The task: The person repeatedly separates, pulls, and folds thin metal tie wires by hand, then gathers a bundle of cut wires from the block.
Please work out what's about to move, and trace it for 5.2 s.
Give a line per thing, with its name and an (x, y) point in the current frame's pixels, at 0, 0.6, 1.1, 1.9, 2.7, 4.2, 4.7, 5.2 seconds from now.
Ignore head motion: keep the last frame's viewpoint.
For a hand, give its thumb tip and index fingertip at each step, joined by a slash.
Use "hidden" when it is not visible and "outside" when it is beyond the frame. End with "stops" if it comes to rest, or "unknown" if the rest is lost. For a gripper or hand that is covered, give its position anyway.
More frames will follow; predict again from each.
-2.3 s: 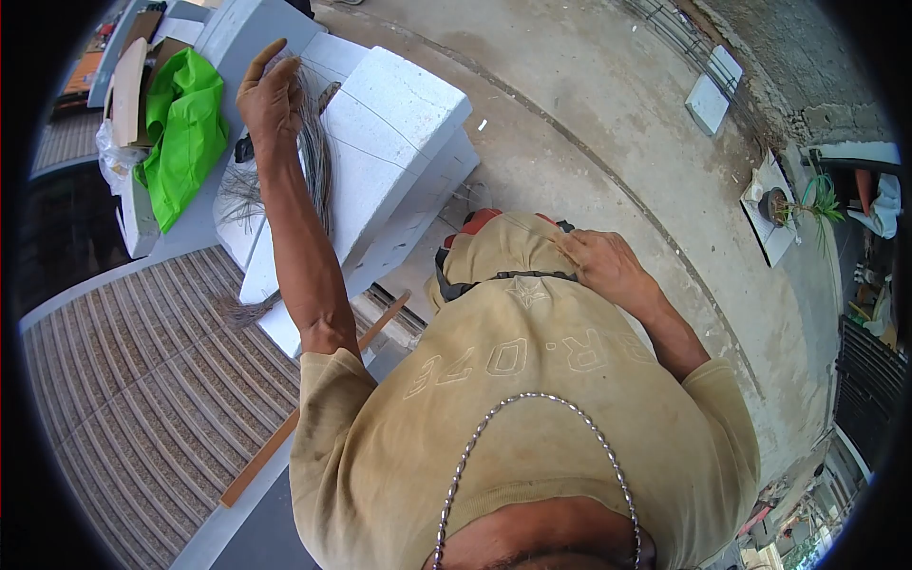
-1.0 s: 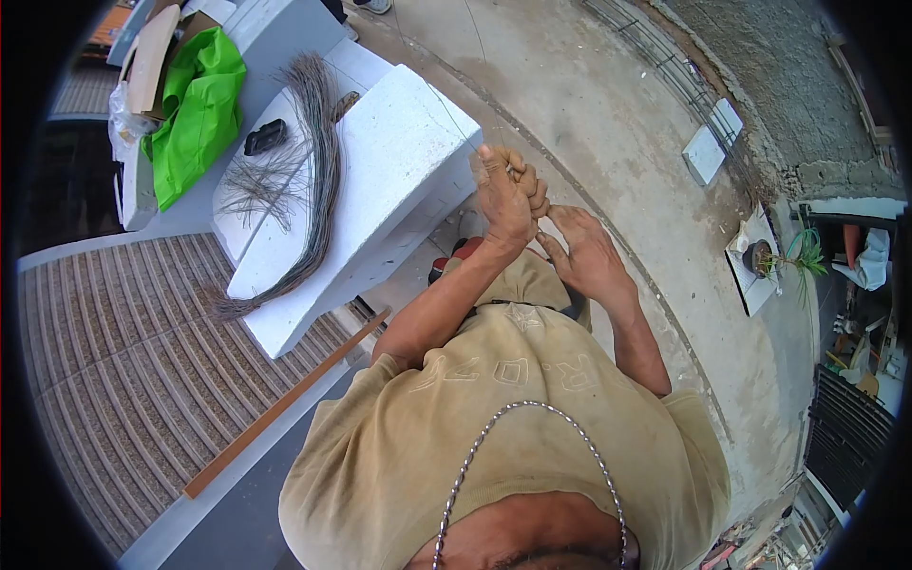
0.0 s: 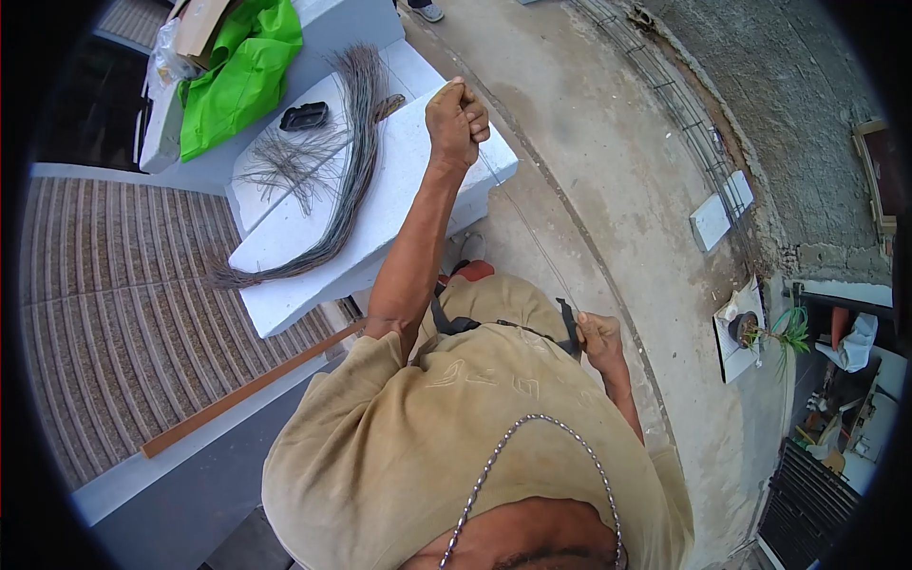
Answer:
thin metal tie wire: (522, 217) (548, 246) (529, 235) (535, 213) (567, 248) (599, 300) (585, 299) (570, 300)
left hand: (450, 72)/(466, 97) (465, 132)/(484, 128) (433, 125)/(477, 131) (507, 126)/(534, 125) (558, 250)/(554, 261) (556, 308)/(567, 310) (557, 311)/(554, 320) (556, 290)/(559, 300)
right hand: (581, 314)/(585, 341) (600, 321)/(603, 344) (594, 322)/(597, 346) (587, 304)/(585, 331) (587, 336)/(589, 335) (623, 302)/(632, 296) (628, 294)/(645, 283) (582, 309)/(576, 281)

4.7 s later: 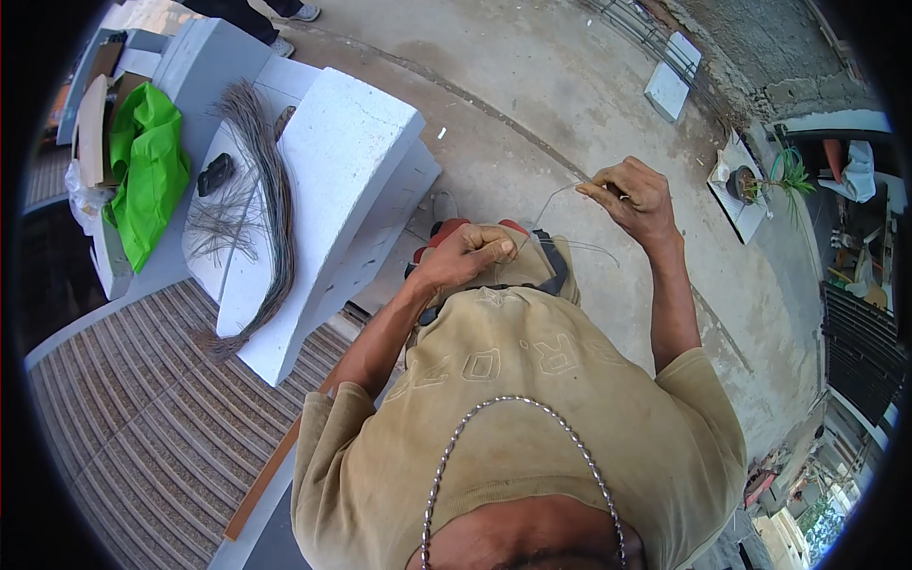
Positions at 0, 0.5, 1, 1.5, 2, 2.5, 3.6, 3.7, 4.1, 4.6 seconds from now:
thin metal tie wire: (539, 221) (523, 228) (517, 206) (523, 224) (519, 262) (207, 253) hidden hidden hidden hidden
thin metal tie wire: hidden hidden hidden hidden hidden hidden hidden (286, 227) (365, 135) (691, 109)
left hand: (513, 245)/(518, 255) (501, 224)/(511, 233) (502, 230)/(494, 186) (465, 237)/(496, 216) (445, 250)/(456, 231) (213, 262)/(207, 258) (246, 297)/(260, 304) (246, 297)/(262, 308) (248, 297)/(265, 307) (237, 297)/(237, 301)
right hand: (584, 196)/(598, 177) (542, 231)/(519, 206) (547, 217)/(534, 192) (555, 241)/(555, 228) (551, 264)/(587, 287) (500, 122)/(490, 120) (289, 209)/(295, 216) (289, 205)/(289, 216) (439, 75)/(433, 85) (806, 173)/(800, 164)

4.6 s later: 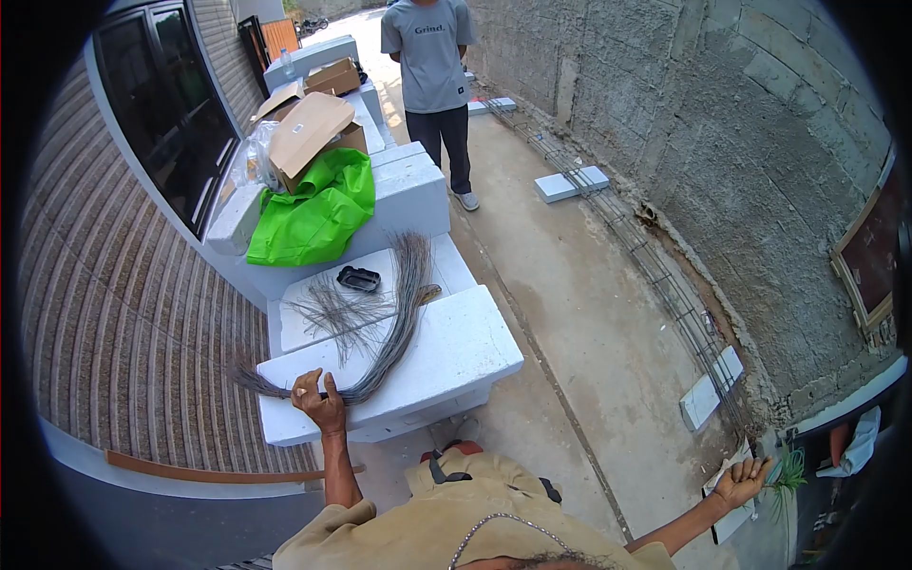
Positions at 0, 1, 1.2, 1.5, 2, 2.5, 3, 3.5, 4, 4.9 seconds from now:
thin metal tie wire: (698, 420) (604, 401) (599, 383) (585, 364) (606, 386) (592, 396) (563, 418) (556, 421) (534, 403) (499, 383)
left hand: (325, 373)/(321, 375) (615, 345)/(631, 347) (600, 341)/(612, 315) (589, 354)/(615, 345) (594, 391)/(608, 385) (574, 416)/(585, 396) (577, 380)/(584, 363) (571, 386)/(583, 367) (530, 327)/(540, 315) (447, 278)/(458, 269)
right hand: (771, 461)/(767, 455) (571, 486)/(573, 484) (565, 481)/(566, 477) (578, 442)/(570, 437) (604, 415)/(613, 400) (587, 417)/(584, 406) (551, 446)/(542, 440) (556, 436)/(539, 459) (532, 455)/(539, 435) (542, 470)/(538, 459)

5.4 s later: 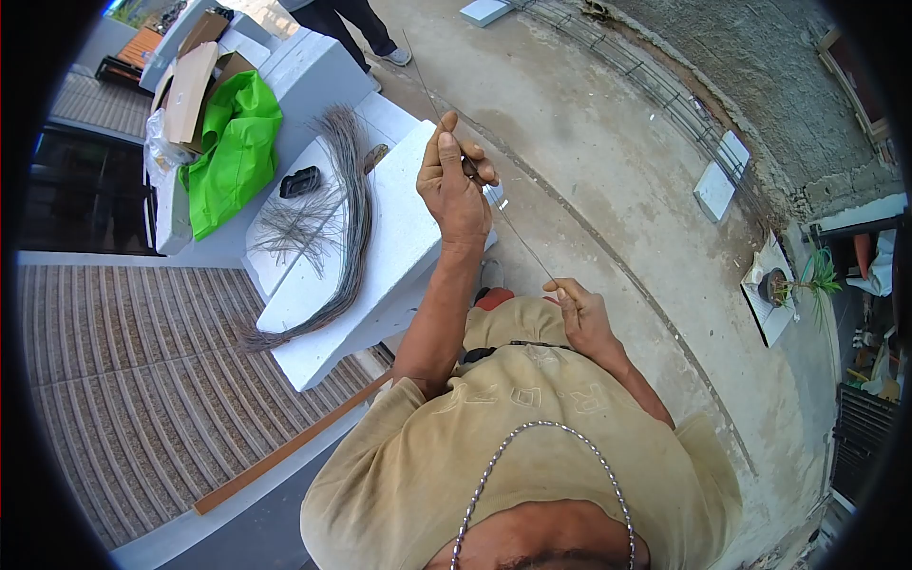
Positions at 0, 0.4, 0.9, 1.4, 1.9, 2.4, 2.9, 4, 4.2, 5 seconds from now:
thin metal tie wire: (499, 209) (543, 262) (569, 272) (547, 290) (534, 288) (551, 346) (427, 263) hidden hidden hidden
left hand: (442, 134)/(455, 116) (530, 219)/(540, 209) (538, 287)/(545, 285) (531, 295)/(530, 305) (509, 293)/(508, 288) (492, 333)/(489, 322) (384, 279)/(384, 266) (291, 260)/(291, 207) (290, 257)/(291, 213) (282, 258)/(269, 212)
right hand: (562, 292)/(553, 288) (600, 273)/(601, 264) (591, 274)/(599, 261) (561, 297)/(554, 267) (548, 286)/(557, 275) (570, 335)/(600, 363) (528, 265)/(522, 246) (475, 225)/(479, 215) (477, 219)/(483, 210) (401, 246)/(389, 233)

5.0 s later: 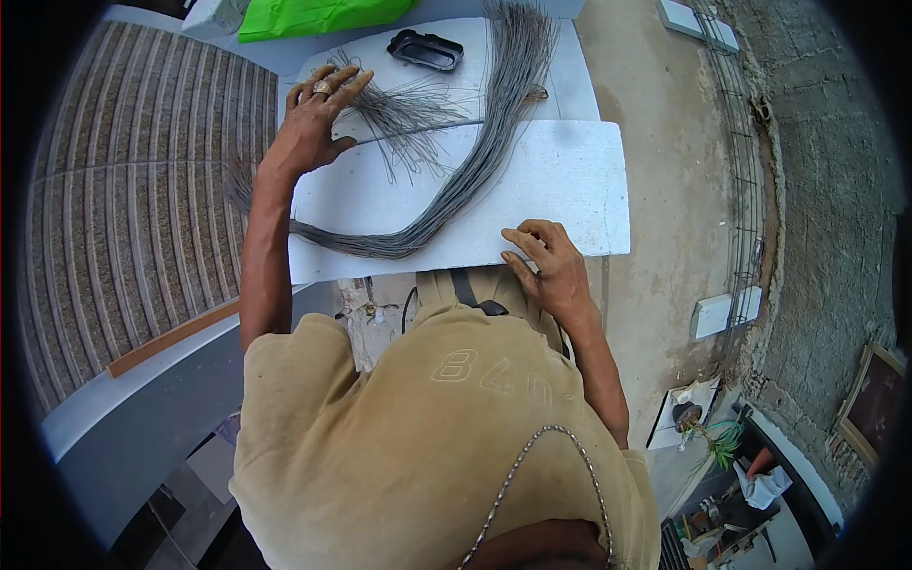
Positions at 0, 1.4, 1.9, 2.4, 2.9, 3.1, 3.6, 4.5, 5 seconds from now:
thin metal tie wire: hidden (642, 304) (638, 414) (661, 404) (684, 413) (699, 437) (707, 442) (686, 423) (648, 415)
left hand: (345, 139)/(370, 77) (330, 203)/(314, 233) (549, 315)/(544, 291) (723, 346)/(723, 342) (709, 407)/(717, 396) (689, 439)/(703, 433) (667, 423)/(689, 434) (651, 398)/(665, 403) (641, 412)/(646, 413)
right hand: (510, 253)/(511, 235) (722, 401)/(728, 405) (713, 485)/(705, 485) (614, 437)/(611, 446) (649, 437)/(650, 421) (702, 447)/(707, 434) (733, 459)/(737, 443) (715, 436)/(732, 433) (637, 426)/(657, 409)

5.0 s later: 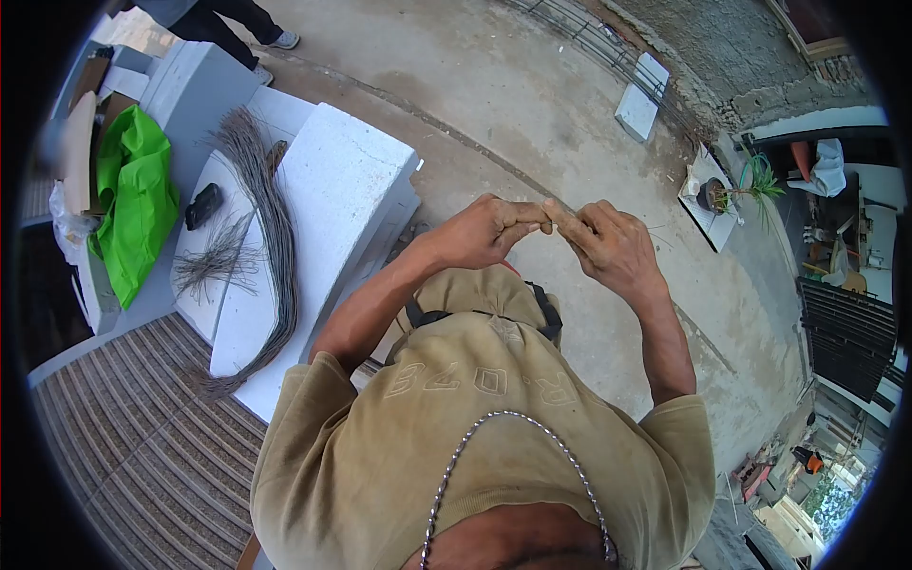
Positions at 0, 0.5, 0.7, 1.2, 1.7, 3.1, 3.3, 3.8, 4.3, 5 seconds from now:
thin metal tie wire: (553, 224) (553, 239) (562, 253) (559, 194) (561, 183) (493, 197) (483, 194) (459, 203) (418, 211) (298, 308)
left hand: (533, 229)/(546, 225) (457, 272)/(457, 277) (450, 306)/(464, 287) (534, 194)/(548, 213) (525, 193)/(521, 212) (460, 142)/(486, 126) (456, 141)/(463, 125) (429, 153)/(436, 156) (333, 197)/(362, 187) (189, 299)/(213, 312)
right hand: (570, 244)/(552, 210) (656, 218)/(651, 205) (672, 226)/(666, 215) (623, 210)/(617, 202) (591, 225)/(574, 225) (506, 231)/(495, 217) (507, 233)/(497, 226) (491, 222)/(502, 239) (457, 226)/(461, 226) (339, 297)/(383, 302)

